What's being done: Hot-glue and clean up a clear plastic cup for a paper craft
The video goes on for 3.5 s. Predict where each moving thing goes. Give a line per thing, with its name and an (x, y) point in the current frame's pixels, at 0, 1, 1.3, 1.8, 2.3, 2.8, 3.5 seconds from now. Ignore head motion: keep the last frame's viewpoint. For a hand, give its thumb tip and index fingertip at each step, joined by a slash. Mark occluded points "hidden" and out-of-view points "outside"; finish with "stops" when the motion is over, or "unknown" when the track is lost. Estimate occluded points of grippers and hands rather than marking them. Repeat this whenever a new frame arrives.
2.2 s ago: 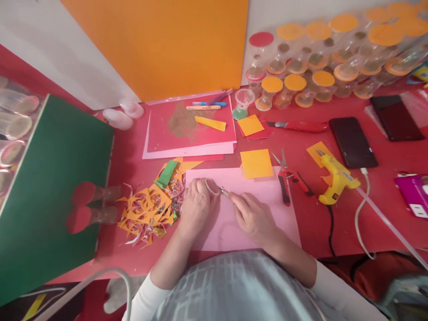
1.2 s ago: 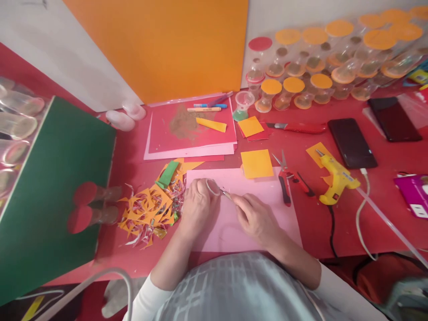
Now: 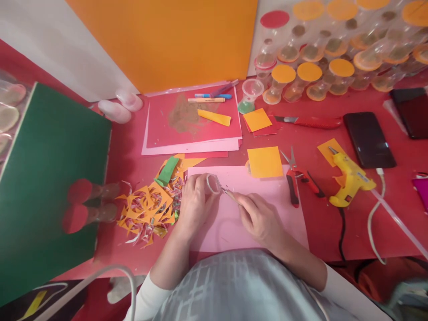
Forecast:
slim metal craft knife: (235, 198) (235, 198) (236, 198) (253, 191) stops
yellow hot glue gun: (350, 177) (350, 177) (350, 177) (350, 177) (348, 174) (367, 186) (320, 228)
left hand: (214, 189)/(211, 177) (214, 189)/(211, 179) (212, 185)/(205, 176) (216, 189)/(206, 175) (224, 193)/(215, 179) (219, 194)/(213, 179) (222, 187)/(210, 178)
right hand: (245, 204)/(230, 194) (243, 204)/(230, 195) (247, 207)/(231, 194) (289, 197)/(284, 186) (337, 183)/(344, 187) (370, 199)/(364, 196) (293, 244)/(285, 237)

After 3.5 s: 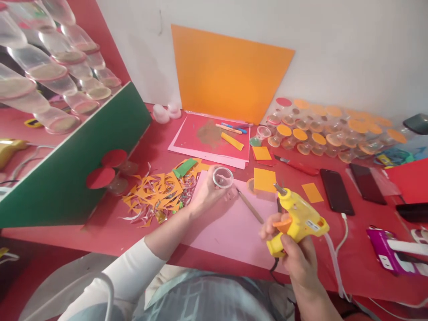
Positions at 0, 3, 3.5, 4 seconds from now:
yellow hot glue gun: (300, 218) (263, 199) stops
left hand: (234, 184)/(225, 175) (233, 195)/(220, 184) (232, 188)/(220, 181) (235, 193)/(221, 184)
right hand: (281, 230)/(275, 227) (250, 209)/(252, 223) (249, 211)/(253, 224) (251, 208)/(252, 220)

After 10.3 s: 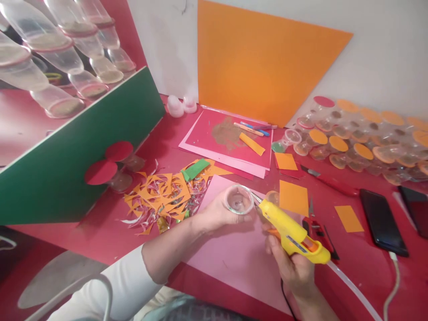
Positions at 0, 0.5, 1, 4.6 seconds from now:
left hand: (260, 223)/(248, 203) (256, 214)/(244, 195) (259, 223)/(247, 203) (249, 226)/(249, 205)

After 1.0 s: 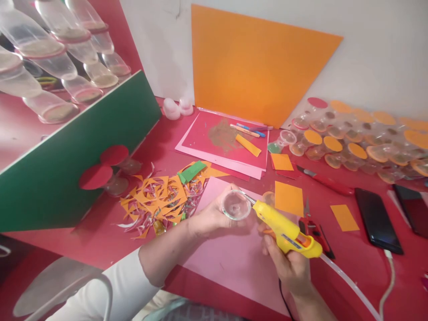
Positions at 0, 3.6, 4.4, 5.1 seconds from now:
clear plastic cup: (236, 205) (236, 205) (235, 213) (243, 214)
yellow hot glue gun: hidden hidden (287, 234) (358, 271)
left hand: (253, 226)/(242, 205) (243, 228)/(245, 207) (248, 243)/(241, 216) (254, 233)/(249, 213)

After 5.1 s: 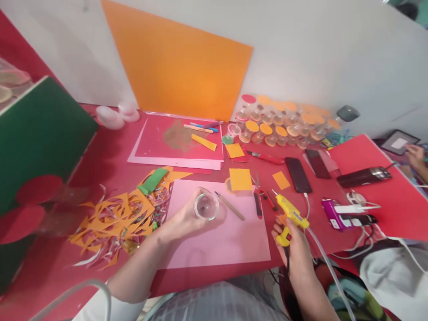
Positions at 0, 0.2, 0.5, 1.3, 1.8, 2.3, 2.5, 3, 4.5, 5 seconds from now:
clear plastic cup: (207, 206) (210, 207) (206, 211) (199, 206) (191, 202) (194, 205) (194, 205) (195, 205) (198, 211) (194, 208)
slim metal craft knife: (230, 206) (230, 206) (230, 206) (226, 202) (218, 202) (217, 207) stops
left hand: (217, 218)/(212, 204) (221, 216)/(212, 205) (210, 216)/(206, 206) (199, 212)/(198, 197) (193, 212)/(193, 196) (202, 209)/(194, 196) (200, 210)/(197, 197) (201, 210)/(196, 198) (201, 212)/(199, 205) (203, 208)/(194, 201)
right hand: (285, 217)/(281, 218) (297, 210)/(284, 211) (295, 224)/(294, 223) (232, 209)/(226, 201) (223, 209)/(216, 201) (220, 212)/(213, 201) (220, 212)/(213, 201) (219, 211)/(211, 203) stops

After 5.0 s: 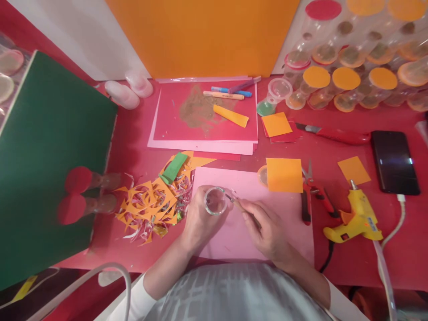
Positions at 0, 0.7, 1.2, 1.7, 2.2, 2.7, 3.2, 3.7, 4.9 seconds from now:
clear plastic cup: (216, 201) (218, 202) (217, 201) (222, 211) (235, 206) (231, 215) (228, 214) (228, 212) (232, 216)
slim metal craft knife: (241, 209) (241, 208) (245, 207) (249, 209) (260, 207) (246, 213) (249, 216) (247, 214) (253, 211)
left hand: (227, 202)/(217, 193) (228, 204)/(222, 194) (227, 203)/(216, 195) (229, 217)/(224, 204) (237, 210)/(234, 202) (235, 216)/(229, 213) (231, 222)/(226, 214) (230, 213)/(226, 209) (234, 210)/(235, 210)
right hand: (247, 212)/(235, 203) (246, 212)/(235, 204) (250, 211)/(240, 202) (251, 214)/(244, 206) (248, 204)/(247, 208) (245, 213)/(242, 221) (244, 214)/(244, 221) (241, 212)/(239, 219) (241, 215)/(242, 217)

